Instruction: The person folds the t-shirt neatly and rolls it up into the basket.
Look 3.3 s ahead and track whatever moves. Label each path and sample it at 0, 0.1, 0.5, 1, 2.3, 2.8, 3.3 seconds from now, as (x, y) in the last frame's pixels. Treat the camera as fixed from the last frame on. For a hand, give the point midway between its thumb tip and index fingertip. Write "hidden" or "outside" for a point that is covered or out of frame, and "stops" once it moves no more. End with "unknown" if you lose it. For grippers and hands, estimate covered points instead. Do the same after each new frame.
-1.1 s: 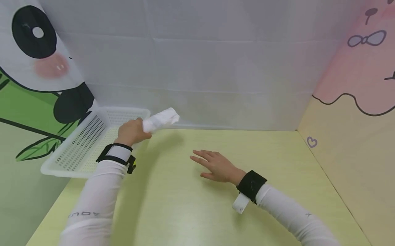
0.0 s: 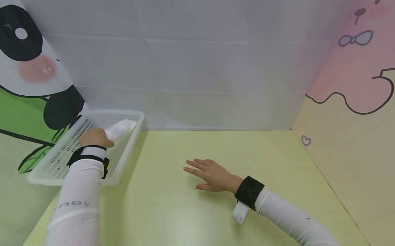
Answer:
right hand: (185, 178) (184, 179) (180, 183) (176, 185) (176, 183) unknown

